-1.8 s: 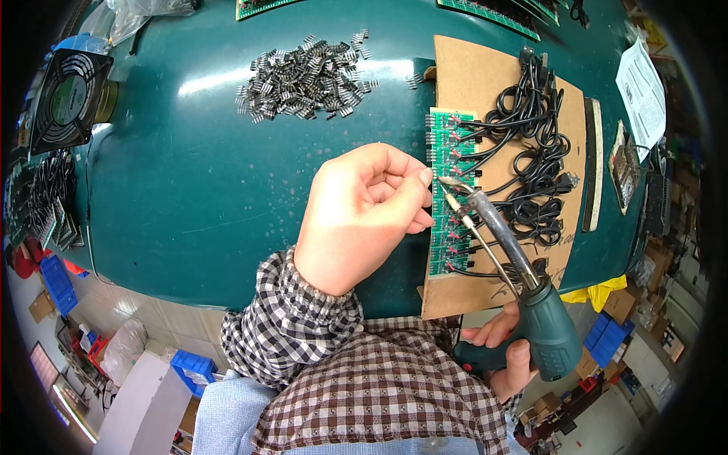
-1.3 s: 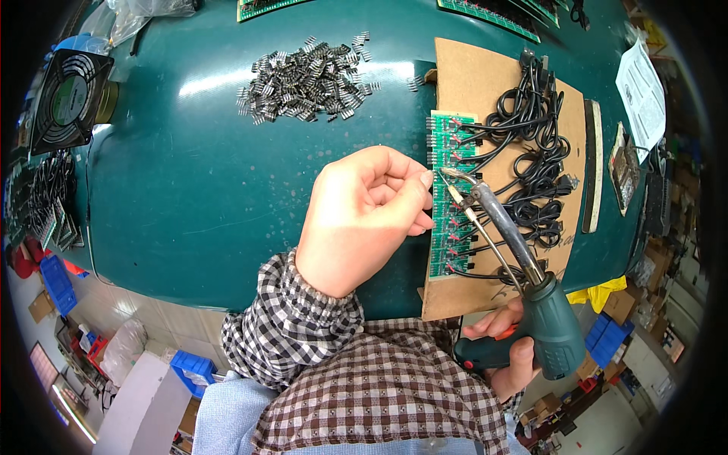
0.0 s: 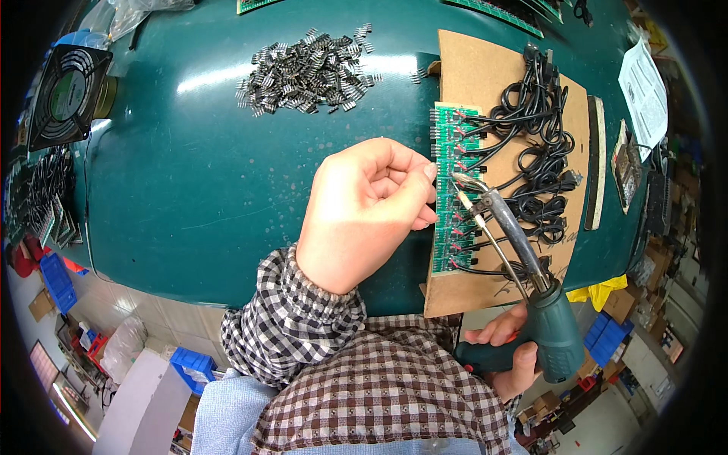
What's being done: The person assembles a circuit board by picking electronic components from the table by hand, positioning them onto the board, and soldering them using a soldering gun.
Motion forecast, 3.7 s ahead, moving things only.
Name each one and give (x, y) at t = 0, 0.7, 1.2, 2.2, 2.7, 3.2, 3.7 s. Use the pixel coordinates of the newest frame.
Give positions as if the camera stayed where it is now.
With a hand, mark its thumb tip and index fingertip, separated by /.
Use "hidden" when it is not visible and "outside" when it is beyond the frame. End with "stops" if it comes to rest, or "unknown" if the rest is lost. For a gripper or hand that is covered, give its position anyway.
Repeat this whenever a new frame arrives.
green soldering gun: (547, 307) (569, 290) (576, 288) (591, 261) (587, 264) (597, 294) (566, 309)
small black multi-pin component: hidden hidden (330, 120) (501, 275) (493, 289) (445, 236) (433, 184)
left hand: (434, 168)/(431, 175) (342, 122)/(329, 113) (330, 129)/(325, 126) (481, 280)/(484, 263) (471, 305)/(478, 288) (434, 244)/(432, 237) (432, 191)/(426, 191)
right hand: (527, 348)/(515, 302) (561, 328)/(538, 286) (566, 331)/(543, 285) (496, 294)/(541, 250) (491, 301)/(538, 255) (536, 319)/(559, 277) (538, 347)/(534, 306)

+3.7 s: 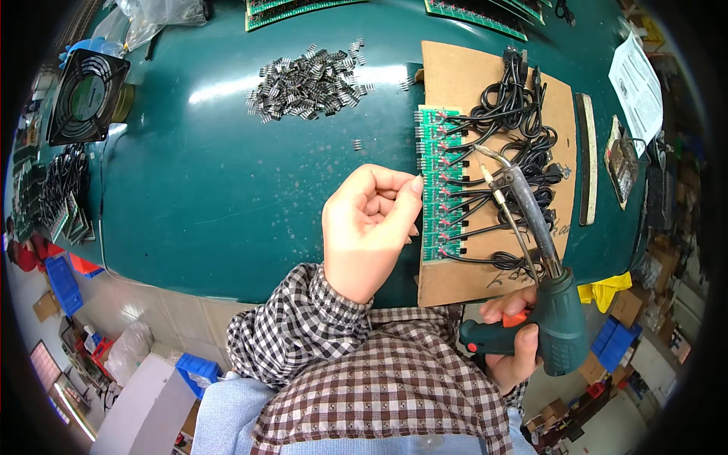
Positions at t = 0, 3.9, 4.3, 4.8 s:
green soldering gun: (556, 296) (535, 307) (539, 304) (551, 297)
right hand: (529, 333)/(526, 294) (516, 339)/(509, 303) (522, 337)/(512, 301) (536, 338)/(521, 298)

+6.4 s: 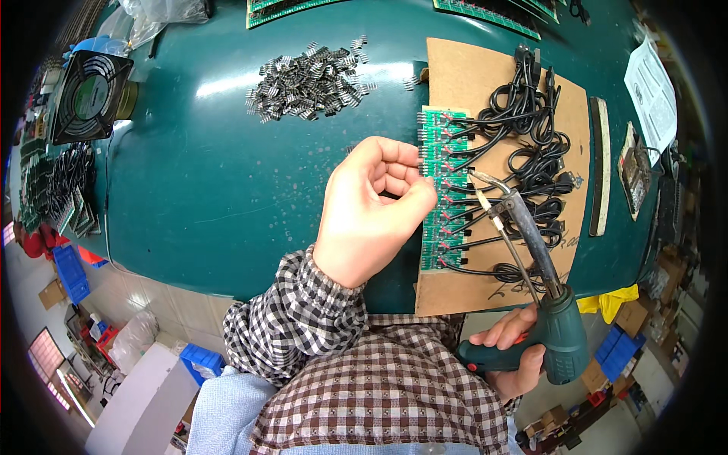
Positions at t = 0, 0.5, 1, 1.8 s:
green soldering gun: (557, 311) (562, 314) (576, 288) (559, 271)
small black multi-pin component: (349, 149) (349, 149) (465, 289) (464, 287)
left hand: (429, 181)/(418, 160) (334, 156)/(325, 143) (443, 287)/(442, 273) (444, 308)/(445, 292)
right hand: (543, 346)/(527, 306) (545, 355)/(527, 310) (509, 322)/(534, 274) (475, 299)/(508, 266)

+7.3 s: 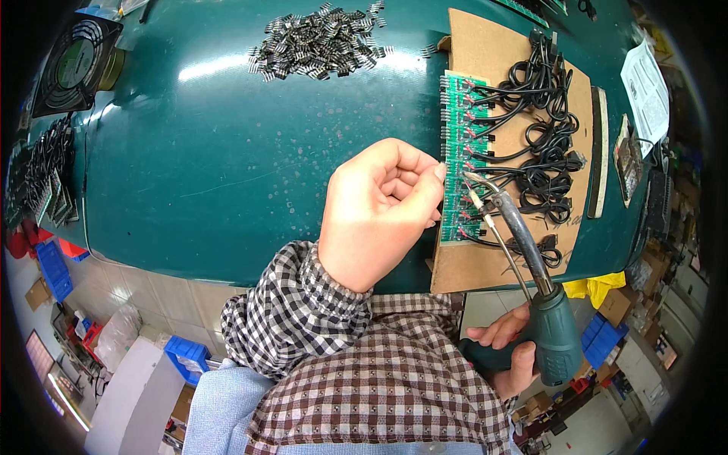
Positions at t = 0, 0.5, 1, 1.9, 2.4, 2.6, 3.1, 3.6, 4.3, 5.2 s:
green soldering gun: (548, 309) (540, 304) (540, 305) (545, 306) (544, 305) (549, 305) (578, 283) (576, 280) (588, 226) (584, 250)
small black multi-pin component: hidden hidden hidden hidden hidden hidden hidden hidden (483, 245) (480, 270)
right hand: (528, 348)/(510, 314) (521, 340)/(512, 301) (521, 342)/(510, 303) (529, 337)/(516, 299) (528, 340)/(505, 319) (534, 341)/(510, 317) (567, 323)/(544, 282) (567, 319)/(546, 280) (496, 265)/(525, 215) (479, 284)/(535, 232)

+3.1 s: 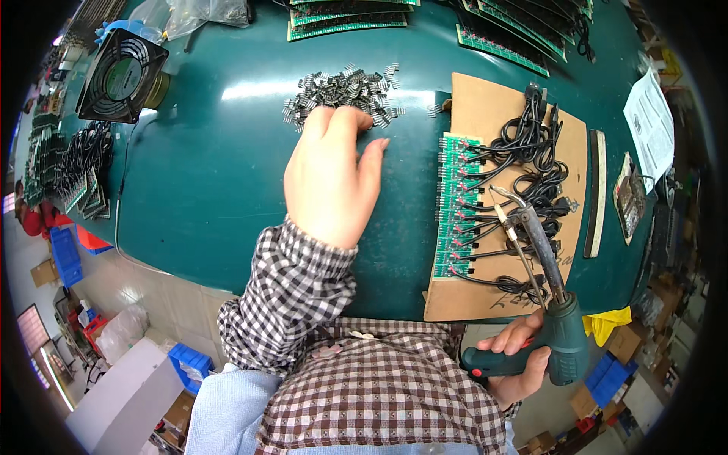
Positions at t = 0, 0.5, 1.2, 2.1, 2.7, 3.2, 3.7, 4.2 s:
green soldering gun: (562, 315) (561, 313) (562, 263) (557, 284) (554, 332) (535, 345) (528, 346) (524, 345)
small black multi-pin component: hidden hidden (467, 277) (464, 298) (438, 225) stops
left hand: (370, 143)/(361, 126) (366, 144)/(361, 141) (449, 270)/(454, 268) (446, 308)/(454, 293) (435, 230)/(432, 232) stops
right hand: (549, 351)/(531, 314) (550, 348)/(534, 313) (477, 295)/(506, 253) (464, 310)/(514, 268) (527, 368)/(524, 320) (514, 377)/(511, 333) (508, 376)/(506, 339) (505, 372)/(500, 343)

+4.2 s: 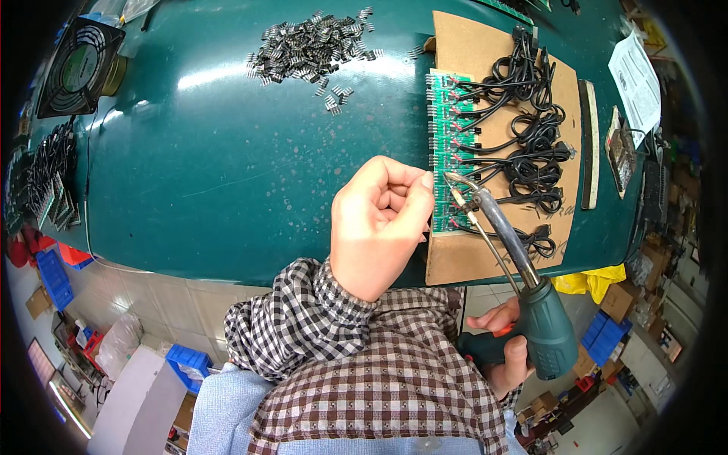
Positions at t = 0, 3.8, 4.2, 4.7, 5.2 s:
green soldering gun: (537, 305) (537, 307) (543, 305) (566, 268) (572, 265)
right hand: (521, 336)/(508, 305) (518, 340)/(511, 301) (527, 337)/(515, 299) (563, 305)/(536, 270) (566, 304)/(541, 265)

